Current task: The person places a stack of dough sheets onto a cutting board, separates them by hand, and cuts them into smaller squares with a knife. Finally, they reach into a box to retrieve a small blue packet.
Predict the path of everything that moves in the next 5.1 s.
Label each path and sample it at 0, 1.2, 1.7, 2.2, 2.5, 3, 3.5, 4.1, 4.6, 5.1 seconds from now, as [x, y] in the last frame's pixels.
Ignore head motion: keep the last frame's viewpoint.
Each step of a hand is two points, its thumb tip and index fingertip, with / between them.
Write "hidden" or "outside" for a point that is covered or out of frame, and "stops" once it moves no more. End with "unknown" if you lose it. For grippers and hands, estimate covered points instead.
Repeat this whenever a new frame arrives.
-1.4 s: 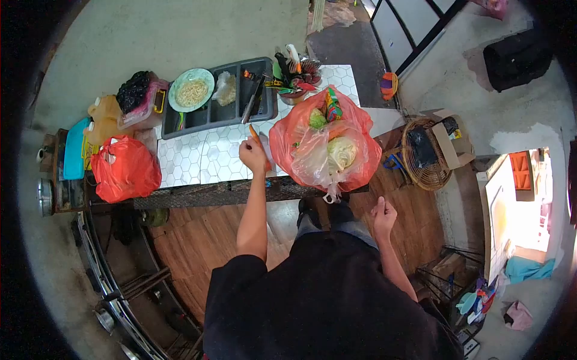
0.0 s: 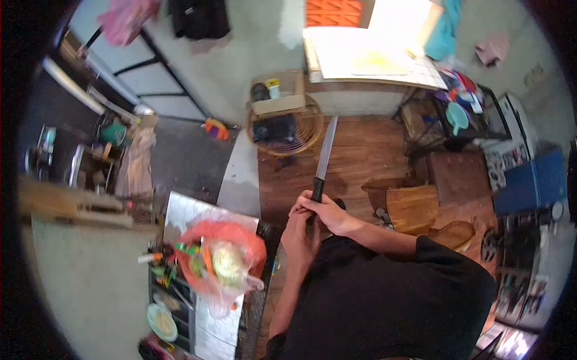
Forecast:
black-handled kitchen knife: [325, 160] [415, 66] [415, 60] stops
pink cutting board: [379, 61] [371, 65] [369, 70] stops
clear plastic bag: hidden [414, 45] [413, 48] [398, 29] [387, 33] [383, 29] [339, 44] [330, 52] stops
stack of pale dough sheets: hidden [411, 45] [410, 49] [393, 36] [379, 43] [371, 49] [370, 54] [370, 57] [366, 53] [366, 53]
pale square dough sheet: hidden hidden hidden hidden hidden hidden hidden hidden [380, 60] [388, 42]
left hand: [316, 218]/[310, 212] [353, 64]/[344, 59] [339, 54]/[334, 55] [384, 40]/[386, 44] [371, 36]/[374, 41] [373, 28]/[369, 34] [322, 41]/[320, 49] [316, 52]/[310, 52] [338, 40]/[338, 40] [387, 50]/[378, 45]
right hand: [302, 197]/[297, 206] [415, 80]/[419, 80] [416, 56]/[417, 62] [403, 37]/[399, 38] [390, 45]/[385, 45] [378, 60]/[369, 62] [383, 59]/[384, 61] [375, 57]/[375, 55] [383, 62]/[386, 61] [389, 46]/[390, 46]

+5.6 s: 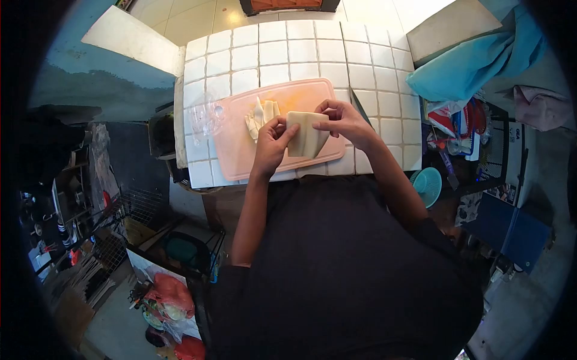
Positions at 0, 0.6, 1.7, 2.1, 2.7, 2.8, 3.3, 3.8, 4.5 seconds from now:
pale square dough sheet: [307, 134] [322, 86] [302, 100] stops
pale square dough sheet: hidden hidden hidden hidden [284, 115] [285, 117] [293, 123] [290, 125] [308, 129]
left hand: [296, 125]/[295, 126] [295, 102]/[298, 93] [264, 133]/[256, 129] [271, 129]/[257, 124] [287, 137]/[281, 133] [291, 139]/[285, 135] [284, 134]/[273, 127] [279, 129]/[274, 125] [248, 136]/[249, 140]
right hand: [314, 126]/[317, 121] [324, 99]/[321, 92] [308, 115]/[306, 90] [287, 121]/[285, 112] [277, 124]/[282, 134] [279, 124]/[282, 131] [292, 120]/[288, 120] [297, 121]/[288, 118] [319, 122]/[304, 116]

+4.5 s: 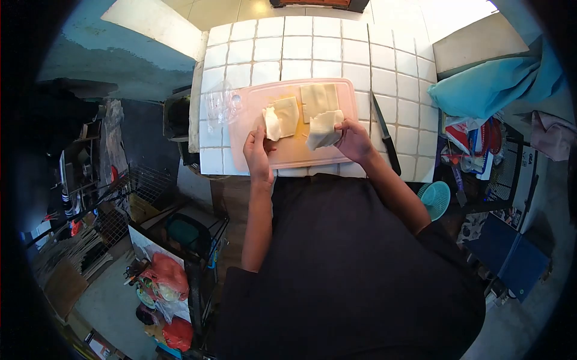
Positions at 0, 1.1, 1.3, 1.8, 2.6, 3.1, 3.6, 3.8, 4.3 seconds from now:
clear plastic bag: [222, 107] [222, 107] [222, 107] [222, 107] [222, 107] [222, 107] [209, 116] [205, 127] [263, 141]
stack of pale dough sheets: [281, 118] [288, 115] [281, 114] [283, 114] [285, 117] [286, 133] [306, 105] stops
pale square dough sheet: [325, 129] [338, 120] [334, 122] [331, 121] [308, 101] [309, 100] hidden hidden hidden
left hand: [263, 128]/[264, 133] [294, 113]/[287, 115] [310, 118]/[304, 121] [303, 128]/[299, 123] [281, 119]/[271, 122] [277, 135]/[270, 133] [222, 125]/[205, 116] [202, 133]/[199, 129] [251, 138]/[247, 125]
right hand: [337, 123]/[322, 115] [342, 120]/[336, 109] [339, 118]/[333, 110] [339, 118]/[335, 111] [330, 111]/[327, 105] [298, 130]/[290, 129] [316, 99]/[316, 95] [338, 102]/[338, 95] [276, 165]/[266, 143]

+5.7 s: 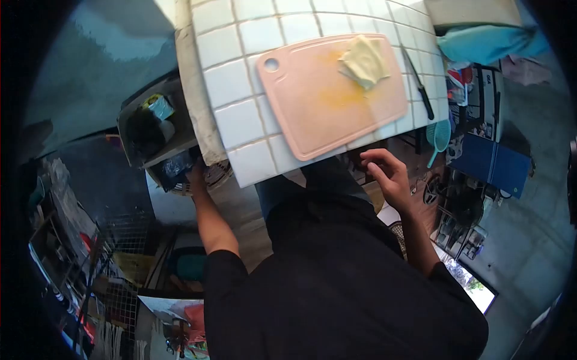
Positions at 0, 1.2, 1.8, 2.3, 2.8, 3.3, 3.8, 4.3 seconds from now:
pink cutting board: [334, 94] [334, 94] [334, 94] [334, 94] [338, 88] [346, 90] stops
stack of pale dough sheets: [364, 62] [364, 60] [363, 60] [354, 67] [358, 67] [300, 81] stops
left hand: [203, 160]/[196, 159] [361, 68]/[348, 66] [372, 71]/[337, 64] [354, 79]/[327, 72] [294, 122]/[267, 110] [273, 101]/[263, 97] [281, 91]/[270, 87] [280, 84]/[268, 82]
right hand: [369, 166]/[365, 158] [379, 59]/[377, 58] [372, 56]/[372, 34] [364, 56]/[364, 49] [361, 61]/[361, 53] [324, 65]/[322, 55] [307, 65]/[304, 53] [306, 62]/[302, 55]

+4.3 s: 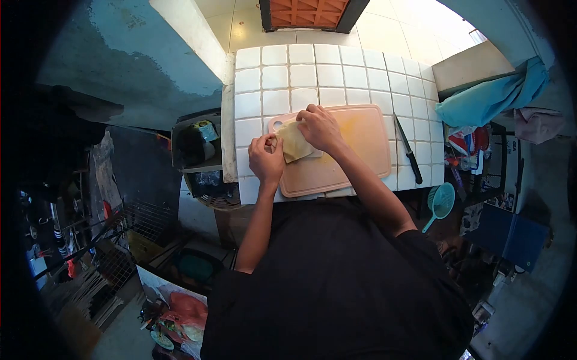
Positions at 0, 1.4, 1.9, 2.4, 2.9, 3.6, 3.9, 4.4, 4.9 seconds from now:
left hand: [281, 140]/[273, 137] [297, 135]/[296, 129] [293, 130]/[291, 126] [292, 128]/[289, 126] [291, 130]/[288, 127] [292, 138]/[292, 131] [295, 133]/[294, 131] [299, 127]/[294, 129] [295, 124]/[291, 125]
right hand: [301, 126]/[300, 121] [309, 132]/[310, 128] [307, 128]/[307, 123] [307, 124]/[306, 122] [307, 126]/[306, 124] [307, 136]/[307, 134] [308, 141]/[307, 138] [309, 147]/[309, 145] [315, 170]/[315, 168]

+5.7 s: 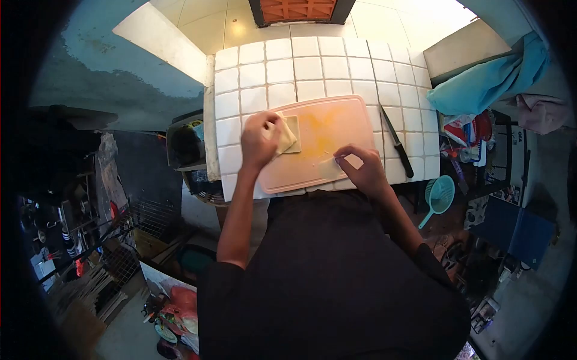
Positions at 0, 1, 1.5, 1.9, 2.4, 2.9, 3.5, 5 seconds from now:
black-handled kitchen knife: [397, 142] [397, 142] [395, 140] [386, 137] [354, 146] [352, 145] stops
pale square dough sheet: [332, 168] [337, 136] [340, 133] stops
left hand: [283, 128]/[278, 119] [324, 145]/[313, 139] [345, 142]/[333, 124] [345, 142]/[331, 125] [346, 141]/[328, 126] [344, 141]/[330, 123] stops
right hand: [339, 158]/[338, 155] [365, 108]/[362, 98] [398, 162]/[408, 161] [393, 154]/[392, 152] [365, 157]/[362, 151] [363, 157]/[362, 155] [365, 155]/[364, 155] [364, 154]/[368, 158]

